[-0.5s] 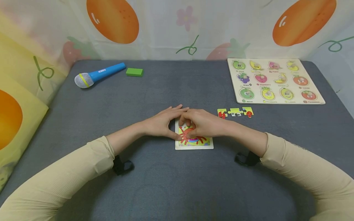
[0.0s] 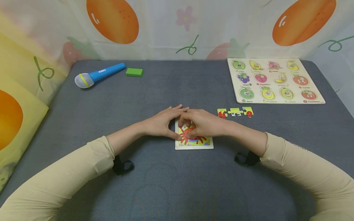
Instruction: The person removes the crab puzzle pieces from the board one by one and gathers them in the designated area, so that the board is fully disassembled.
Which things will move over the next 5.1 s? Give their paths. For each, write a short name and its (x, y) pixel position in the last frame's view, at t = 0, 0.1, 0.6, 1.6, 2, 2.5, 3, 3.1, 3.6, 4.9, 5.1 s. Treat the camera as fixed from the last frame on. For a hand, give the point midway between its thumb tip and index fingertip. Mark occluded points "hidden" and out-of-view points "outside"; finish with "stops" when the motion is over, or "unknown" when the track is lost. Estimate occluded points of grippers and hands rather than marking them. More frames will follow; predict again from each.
crab puzzle piece with yellow edge and red arm: (183, 131) (183, 131) (183, 131) (183, 130) (184, 129) (189, 124) (202, 120) (205, 120) (218, 121) (225, 124) (225, 124)
right hand: (180, 133) (180, 133) (180, 132) (180, 129) (181, 127) (187, 121) (200, 116) (203, 115) (215, 117) (224, 122) (224, 122)

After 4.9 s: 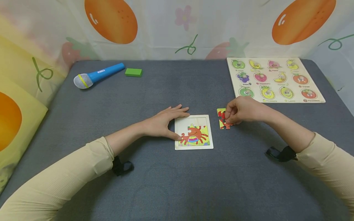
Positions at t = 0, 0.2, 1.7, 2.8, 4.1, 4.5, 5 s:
right hand: (223, 122) (223, 122) (204, 122) (190, 131) stops

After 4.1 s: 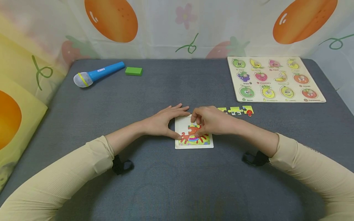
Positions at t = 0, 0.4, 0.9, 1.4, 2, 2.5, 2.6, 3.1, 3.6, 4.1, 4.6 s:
crab puzzle piece with orange-red body: (193, 130) (193, 130) (193, 130) (193, 130) (194, 128) (202, 122) (205, 120) (222, 119) (234, 122) (240, 124) (239, 124)
right hand: (191, 130) (191, 130) (191, 129) (191, 124) (192, 124) (201, 117) (204, 116) (218, 115) (231, 115) (235, 118) (235, 118)

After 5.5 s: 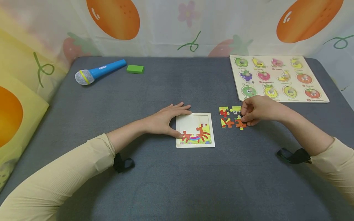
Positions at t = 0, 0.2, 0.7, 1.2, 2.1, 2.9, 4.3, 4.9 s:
right hand: (237, 118) (237, 118) (227, 118) (211, 121) (199, 131) stops

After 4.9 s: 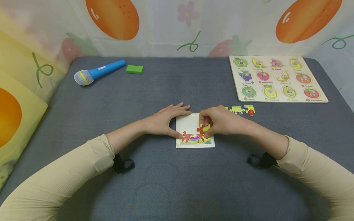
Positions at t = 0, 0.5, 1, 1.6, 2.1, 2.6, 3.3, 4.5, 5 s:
crab puzzle piece with yellow edge and red arm: (204, 130) (204, 130) (204, 130) (207, 128) (221, 119) (233, 117) (252, 121) stops
right hand: (200, 132) (201, 133) (201, 134) (202, 131) (214, 118) (230, 117) (246, 117) (249, 118) (233, 117)

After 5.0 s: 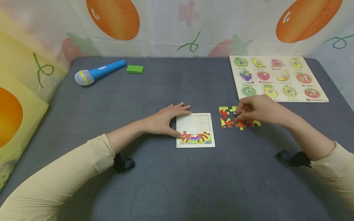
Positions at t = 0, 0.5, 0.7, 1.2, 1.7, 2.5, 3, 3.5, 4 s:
right hand: (234, 117) (207, 124) (199, 128) (184, 135) (183, 137) (183, 137) (183, 137) (183, 137) (184, 134)

